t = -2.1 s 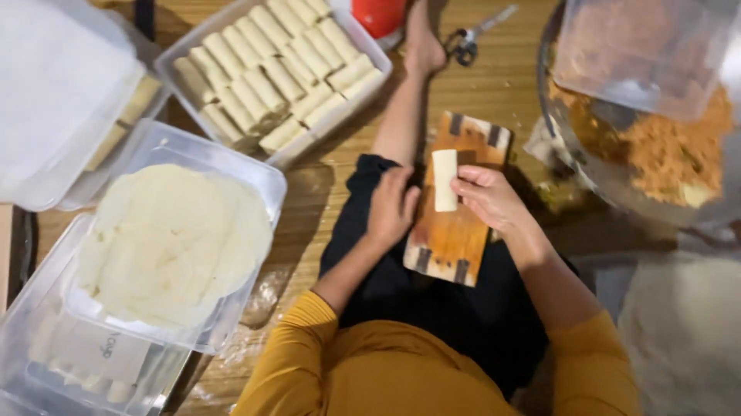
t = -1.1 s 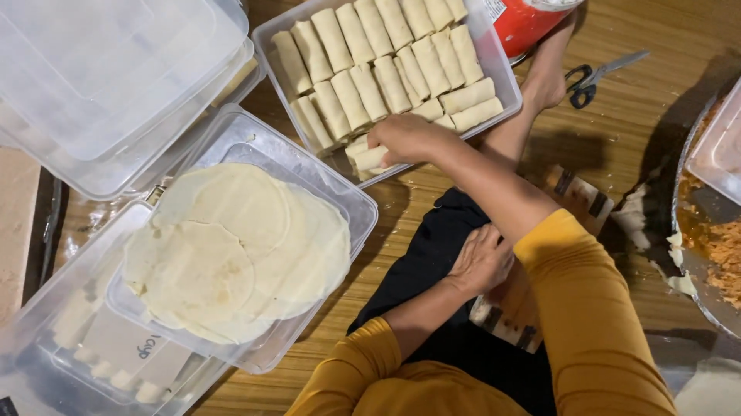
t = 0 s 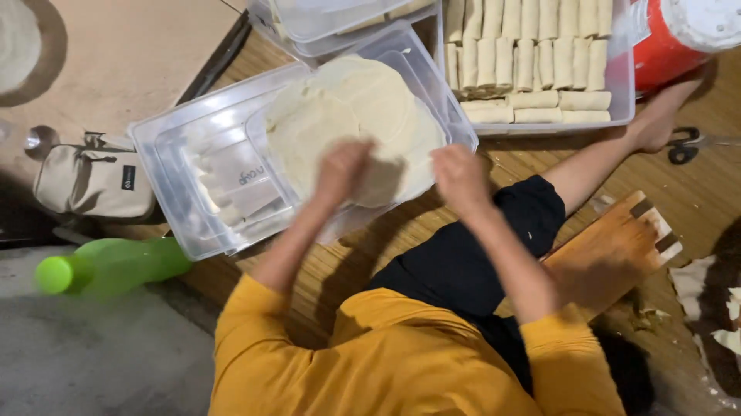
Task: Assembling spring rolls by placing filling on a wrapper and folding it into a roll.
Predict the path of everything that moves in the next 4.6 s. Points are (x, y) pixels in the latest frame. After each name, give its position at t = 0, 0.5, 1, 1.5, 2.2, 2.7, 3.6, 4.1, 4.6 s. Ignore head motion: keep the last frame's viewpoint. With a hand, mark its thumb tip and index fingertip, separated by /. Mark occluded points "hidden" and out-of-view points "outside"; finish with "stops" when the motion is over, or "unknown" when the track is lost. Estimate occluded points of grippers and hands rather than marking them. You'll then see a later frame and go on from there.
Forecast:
spring roll wrapper / roll: (315, 136) (315, 136) (322, 144) (322, 177) (374, 270) (529, 258) (593, 329) (603, 303) (664, 331)
left hand: (366, 160)/(369, 144) (335, 128)/(340, 117) (324, 130)/(323, 127) (319, 204)/(324, 210) (383, 253)/(374, 255) (494, 245)/(504, 234) (653, 334)/(664, 332) (684, 307)/(663, 311) (673, 317)/(688, 312)
right hand: (434, 161)/(430, 156) (390, 213)/(382, 203) (393, 206)/(389, 201) (393, 197)/(388, 195) (378, 254)/(375, 215) (589, 244)/(564, 260) (660, 324)/(639, 327) (600, 345)/(611, 332) (736, 387)/outside

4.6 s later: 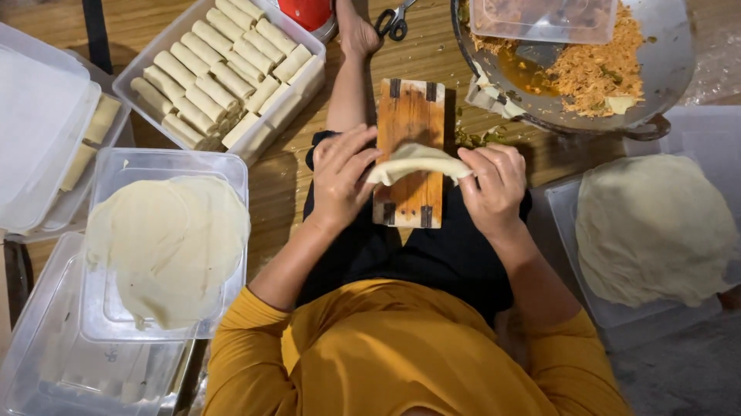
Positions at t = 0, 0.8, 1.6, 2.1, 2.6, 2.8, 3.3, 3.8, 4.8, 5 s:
spring roll wrapper / roll: (418, 164) (416, 91) (406, 131) (400, 133) stops
portion of orange shredded filling: hidden hidden hidden hidden hidden (574, 47) (537, 85) (525, 55) (398, 148) (399, 150)
left hand: (386, 161)/(384, 150) (387, 100)/(402, 89) (396, 169)/(389, 135) (391, 149)/(379, 113) (390, 149)/(378, 120) (389, 147)/(377, 119) (392, 149)/(379, 123) (388, 152)/(377, 129) (392, 158)/(389, 152) (394, 154)/(392, 149)
right hand: (462, 156)/(459, 148) (450, 104)/(448, 96) (434, 167)/(429, 143) (590, 50)/(591, 43) (572, 50)/(575, 51) (572, 46)/(575, 46) (540, 94)/(549, 93) (530, 65)/(530, 52) (409, 154)/(406, 150) (399, 158)/(400, 154)

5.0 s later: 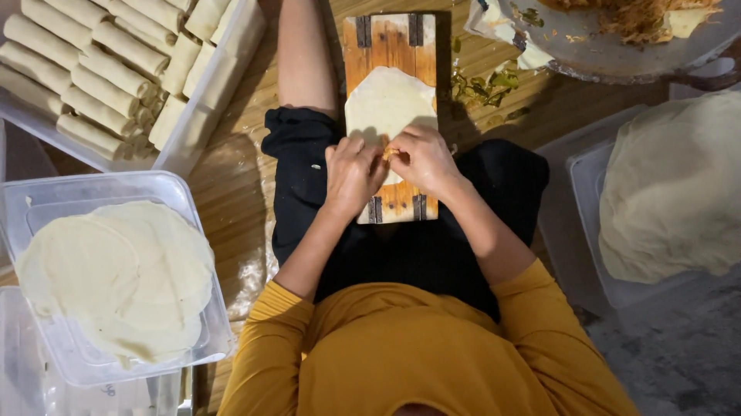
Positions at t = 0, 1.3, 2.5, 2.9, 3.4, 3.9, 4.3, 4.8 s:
portion of orange shredded filling: (390, 153) (393, 158) (401, 155) (401, 155) (401, 155) (404, 143) hidden hidden
left hand: (384, 160)/(381, 155) (387, 177)/(381, 160) (388, 178)/(386, 168) (402, 178)/(403, 181) (403, 173)/(396, 165) (388, 152)/(385, 152) (383, 145)/(381, 150) (423, 190)/(415, 150)
right hand: (393, 155)/(393, 150) (406, 162)/(402, 151) (432, 164)/(421, 142) (420, 164)/(418, 147) (419, 172)/(418, 167) (418, 153)/(421, 148) (416, 150)/(418, 133) (422, 147)/(421, 133)

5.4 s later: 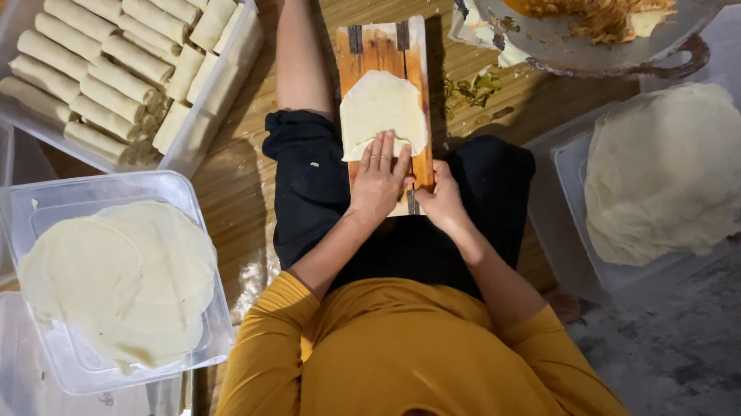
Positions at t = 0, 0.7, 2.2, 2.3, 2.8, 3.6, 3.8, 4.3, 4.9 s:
spring roll wrapper / roll: (382, 114) (367, 121) (361, 119) (366, 121) (361, 119) (375, 121) (377, 119) stops
left hand: (415, 176)/(408, 144) (393, 174)/(392, 143) (352, 162)/(352, 160) (367, 165)/(365, 159) (367, 167)/(368, 160) (395, 165)/(385, 140) (409, 170)/(404, 139) (411, 173)/(404, 144) (389, 169)/(367, 129)
right hand: (420, 190)/(424, 166) (394, 210)/(413, 177) (356, 136)/(355, 132) (351, 129)/(356, 111) (358, 127)/(361, 108) (413, 113)/(413, 106) (406, 106)/(406, 97) (406, 96)/(410, 90) (402, 144)/(405, 129)

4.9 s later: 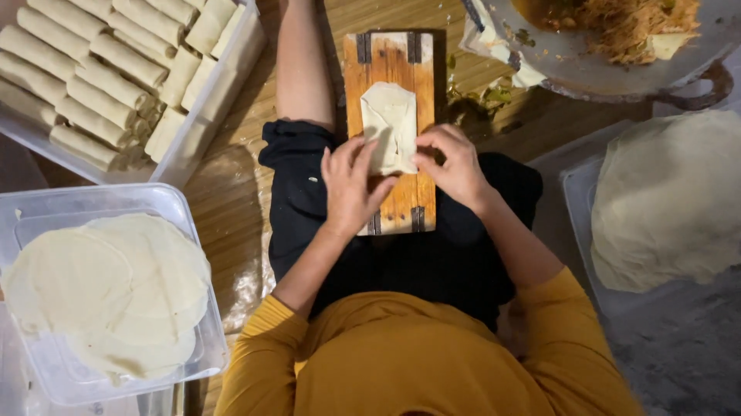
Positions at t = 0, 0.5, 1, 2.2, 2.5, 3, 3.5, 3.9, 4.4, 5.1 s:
spring roll wrapper / roll: (389, 127) (385, 132) (387, 125) (390, 110) (393, 99) (390, 101) (384, 140) (367, 178) (166, 106) (72, 65)
left hand: (397, 181)/(377, 141) (375, 176)/(375, 173) (379, 166)/(377, 157) (376, 135)/(373, 119) (375, 87)/(370, 63) (376, 93)/(374, 86) (379, 157)/(379, 119) (365, 145)/(341, 109) (336, 194)/(328, 171) (319, 190)/(314, 174)
right hand: (411, 157)/(415, 142) (399, 177)/(401, 160) (408, 160)/(406, 157) (406, 132)/(409, 109) (416, 80)/(409, 77) (409, 95)/(403, 84) (389, 162)/(391, 127) (388, 171)/(382, 152) (217, 95)/(214, 78) (121, 83)/(117, 70)

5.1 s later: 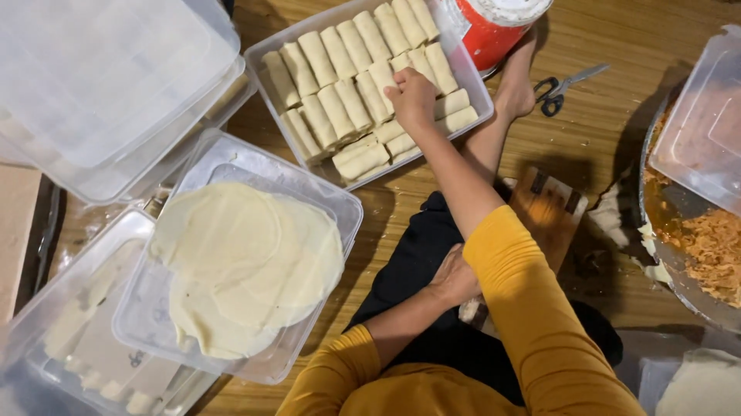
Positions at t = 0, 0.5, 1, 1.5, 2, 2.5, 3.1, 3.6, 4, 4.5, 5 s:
spring roll wrapper / roll: (404, 74) (388, 59) stops
thin round spring roll wrapper: (218, 229) (218, 229) (218, 229) (218, 229) (218, 229) (218, 229) (213, 206) (196, 205) (112, 217) (249, 194) (491, 222)
left hand: (493, 268)/(498, 254) (357, 273)/(360, 266) (256, 251)/(242, 250) (250, 242)/(240, 247) (255, 230)/(243, 236) (279, 233)/(249, 229) (228, 217)/(233, 205) (150, 216)/(151, 209) (22, 215)/(19, 210) (206, 203)/(206, 182) (474, 228)/(478, 200)
right hand: (390, 93)/(396, 84) (359, 187)/(356, 183) (311, 273)/(307, 270) (318, 266)/(315, 263) (319, 270)/(314, 268) (321, 256)/(336, 264) (316, 253)/(325, 246) (319, 255)/(322, 251) (319, 254)/(323, 250) (324, 265)/(350, 231) (517, 245)/(523, 234)

